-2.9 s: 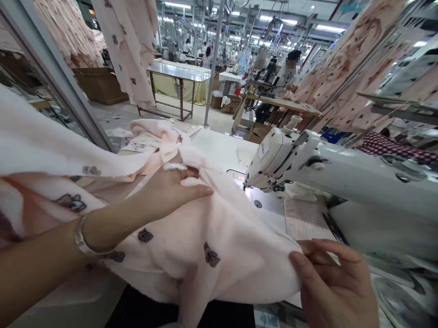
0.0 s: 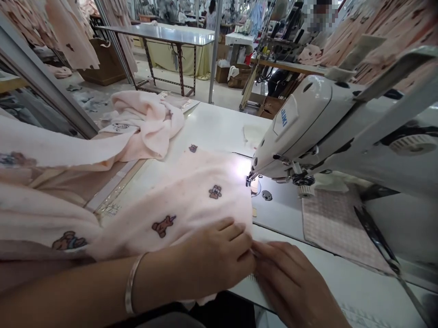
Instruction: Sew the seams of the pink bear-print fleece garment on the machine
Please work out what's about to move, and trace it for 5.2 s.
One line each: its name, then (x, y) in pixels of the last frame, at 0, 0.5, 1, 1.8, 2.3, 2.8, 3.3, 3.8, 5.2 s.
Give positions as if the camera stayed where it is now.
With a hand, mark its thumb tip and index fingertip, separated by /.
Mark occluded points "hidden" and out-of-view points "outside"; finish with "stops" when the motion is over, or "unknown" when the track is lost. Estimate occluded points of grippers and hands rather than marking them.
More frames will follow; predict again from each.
pink bear-print fleece garment panel: (185, 205) (187, 204) (183, 199) outside (171, 219) (175, 223) (176, 225) (174, 220) (182, 221)
left hand: (246, 262)/(245, 258) (247, 207)/(242, 204) (249, 195)/(237, 193) unknown
right hand: (267, 269)/(252, 259) (257, 210)/(247, 202) (258, 211)/(248, 204) (309, 263)/(289, 241) (232, 278)/(263, 218) (236, 261)/(220, 251) (234, 250)/(222, 236) (247, 245)/(233, 246) (256, 234)/(247, 230)

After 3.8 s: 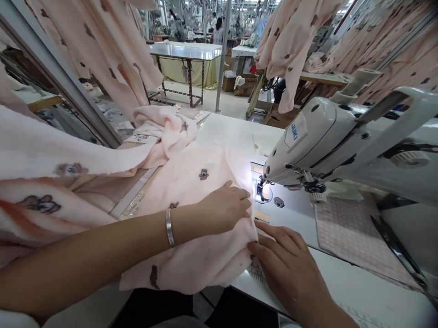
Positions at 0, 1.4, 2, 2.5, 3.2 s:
pink bear-print fleece garment panel: (192, 223) (199, 225) (201, 228) (205, 209) (193, 194)
left hand: (249, 212)/(248, 211) (261, 211)/(261, 198) (258, 209)/(258, 207) (260, 182)/(255, 184) (233, 233)/(240, 229)
right hand: (263, 249)/(249, 250) (270, 239)/(261, 235) (268, 247)/(257, 237) (268, 207)/(261, 204) (197, 164)/(195, 151)

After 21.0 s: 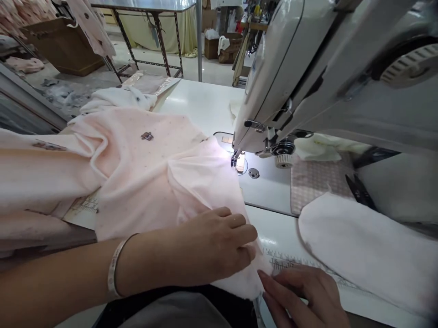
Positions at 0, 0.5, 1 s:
pink bear-print fleece garment panel: (147, 173) (141, 174) (142, 157)
pale pink fleece pocket piece: (216, 205) (215, 225) (204, 187)
left hand: (246, 261)/(247, 254) (236, 217)/(234, 197) (221, 174)/(223, 162)

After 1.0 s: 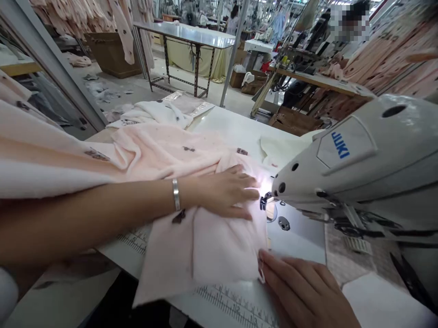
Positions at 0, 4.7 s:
pink bear-print fleece garment panel: (171, 178) (187, 218)
pale pink fleece pocket piece: (229, 228) (228, 315)
left hand: (253, 219)/(253, 202) (268, 254)/(264, 220)

